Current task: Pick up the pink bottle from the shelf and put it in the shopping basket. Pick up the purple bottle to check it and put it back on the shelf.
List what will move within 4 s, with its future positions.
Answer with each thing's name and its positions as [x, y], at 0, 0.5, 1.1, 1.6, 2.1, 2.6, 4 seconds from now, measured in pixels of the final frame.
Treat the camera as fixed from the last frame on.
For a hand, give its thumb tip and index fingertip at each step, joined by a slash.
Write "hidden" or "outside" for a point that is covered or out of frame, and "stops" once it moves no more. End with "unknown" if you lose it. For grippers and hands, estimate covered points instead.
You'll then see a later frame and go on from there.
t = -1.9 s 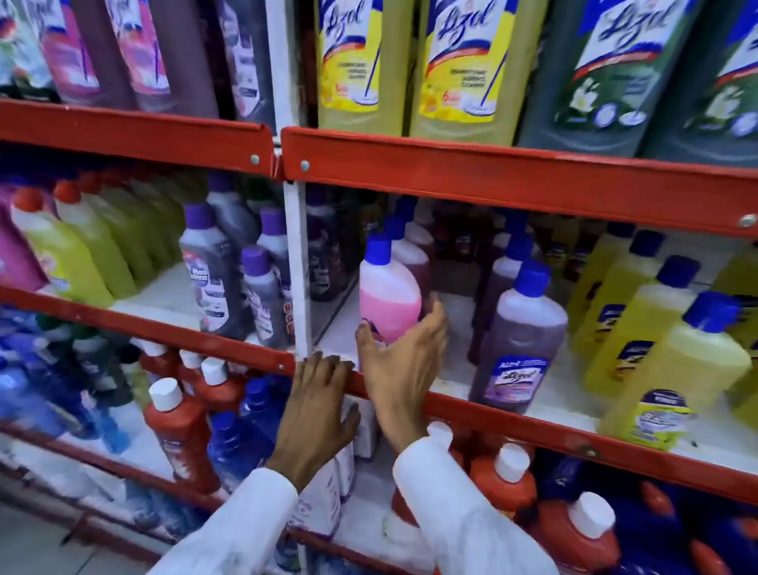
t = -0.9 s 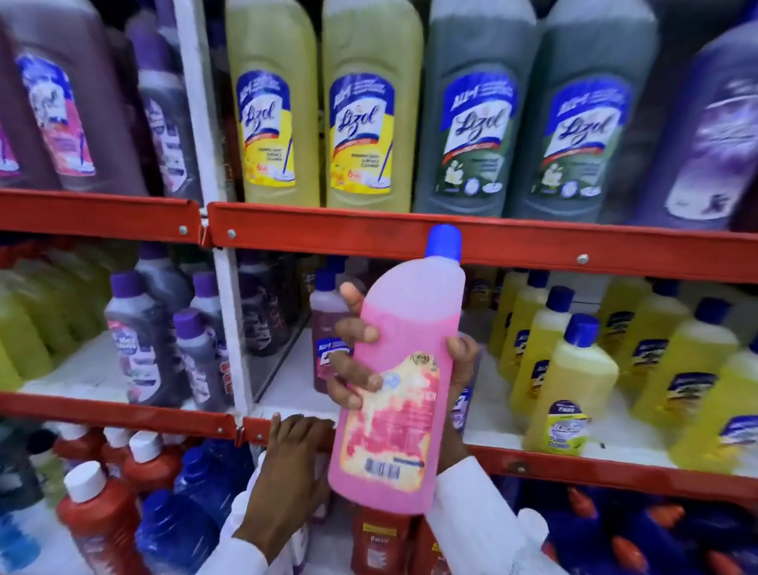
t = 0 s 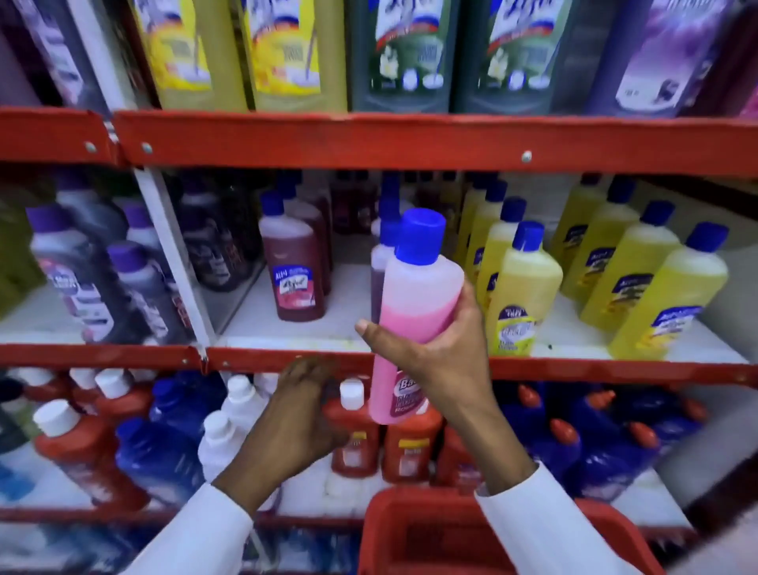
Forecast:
pink bottle with blue cap: [412, 320] [456, 491] [444, 559] [437, 554] stops
purple Lizol bottle: [380, 279] [380, 279] [380, 279] [380, 279] [400, 289] [434, 276] [403, 287]
left hand: [354, 432]/[356, 366] [466, 557]/[459, 520] outside/[430, 571] [416, 472]/[422, 447] [365, 381]/[355, 354] [365, 381]/[356, 364] [363, 380]/[359, 365]
right hand: [362, 329]/[419, 265] [442, 511]/[453, 452] [438, 573]/[440, 552] [448, 456]/[442, 444] [362, 310]/[424, 283] [412, 303]/[413, 251] [363, 292]/[429, 271]

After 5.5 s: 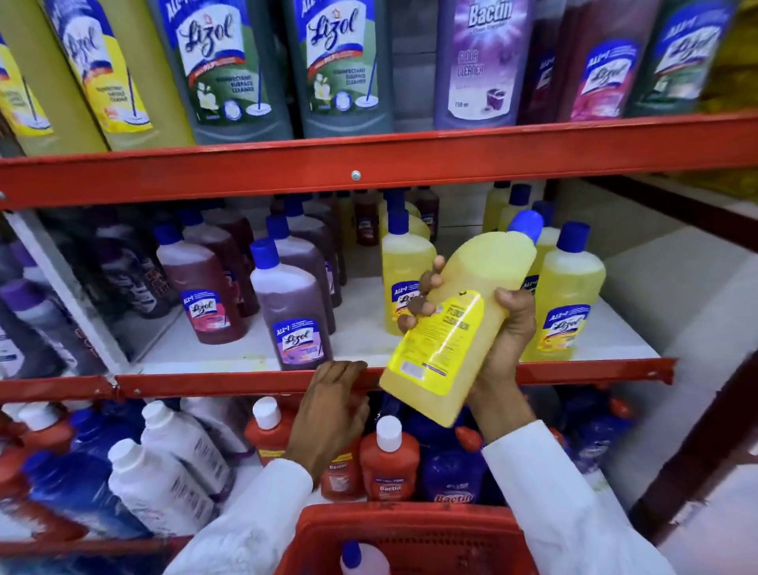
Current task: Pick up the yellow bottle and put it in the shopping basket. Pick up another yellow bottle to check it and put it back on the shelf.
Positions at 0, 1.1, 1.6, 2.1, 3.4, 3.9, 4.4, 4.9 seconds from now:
yellow Bactin bottle: [459, 322] [435, 390] [444, 545] [440, 566] hidden hidden hidden hidden
yellow Lizol bottle: [564, 296] [564, 296] [564, 296] [564, 296] [570, 279] [643, 296] [585, 283] [552, 294]
left hand: [365, 402]/[366, 366] [434, 457]/[425, 409] outside/[436, 554] outside/[432, 567] [463, 407]/[463, 363] [460, 410]/[463, 364] [459, 401]/[467, 354] [460, 399]/[466, 353]
right hand: [493, 289]/[434, 261] [422, 389]/[448, 356] [441, 574]/[444, 529] outside/[438, 560] [528, 300]/[605, 257] [670, 320]/[597, 261] [544, 289]/[614, 272] [515, 305]/[585, 279]

